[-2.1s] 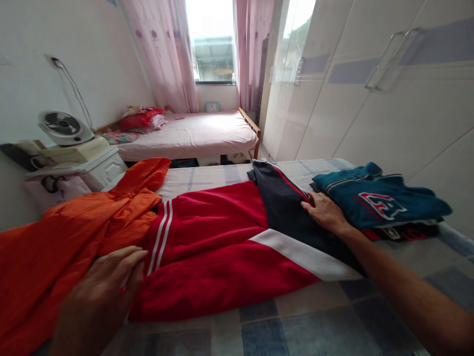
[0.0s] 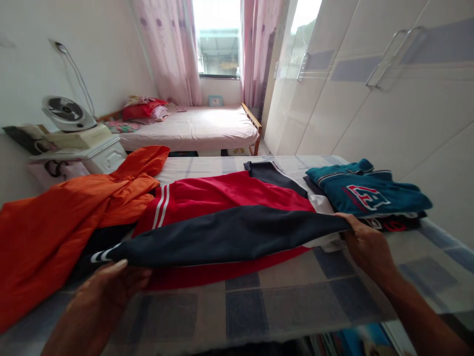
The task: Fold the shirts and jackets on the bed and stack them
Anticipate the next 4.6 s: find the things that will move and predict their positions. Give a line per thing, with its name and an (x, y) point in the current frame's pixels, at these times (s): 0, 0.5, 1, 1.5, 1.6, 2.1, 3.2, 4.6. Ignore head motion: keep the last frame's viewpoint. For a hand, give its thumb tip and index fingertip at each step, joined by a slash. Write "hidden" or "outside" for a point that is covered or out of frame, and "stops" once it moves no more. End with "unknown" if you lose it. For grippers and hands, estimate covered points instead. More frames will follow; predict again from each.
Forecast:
red, navy and white jacket: (233, 220) (231, 226) (232, 223) (231, 218) (231, 216) (235, 215) (232, 217) (238, 241)
left hand: (130, 262)/(136, 269) (131, 285)/(144, 263) (187, 260)/(202, 246) (249, 266)/(262, 241) (249, 267)/(262, 242) (249, 267)/(262, 243) (156, 280)/(186, 265) (135, 302)/(165, 288)
right hand: (339, 226)/(332, 215) (339, 230)/(335, 225) (313, 207)/(306, 200) (291, 187)/(292, 186) (292, 187)/(294, 184) (300, 174)/(301, 178) (343, 242)/(324, 224) (366, 280)/(340, 261)

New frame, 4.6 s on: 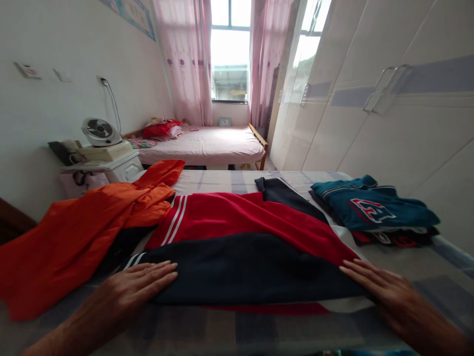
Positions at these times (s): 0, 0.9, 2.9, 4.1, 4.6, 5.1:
red, navy and white jacket: (248, 245) (249, 236) (249, 238) (257, 256) (250, 263) (238, 263)
left hand: (153, 297)/(181, 284) (203, 238)/(206, 220) (198, 202)/(198, 193) (168, 232)/(175, 230) (158, 242)/(166, 247) (184, 217)/(177, 223)
right hand: (377, 295)/(348, 272) (298, 183)/(299, 186) (290, 187)/(291, 179) unknown

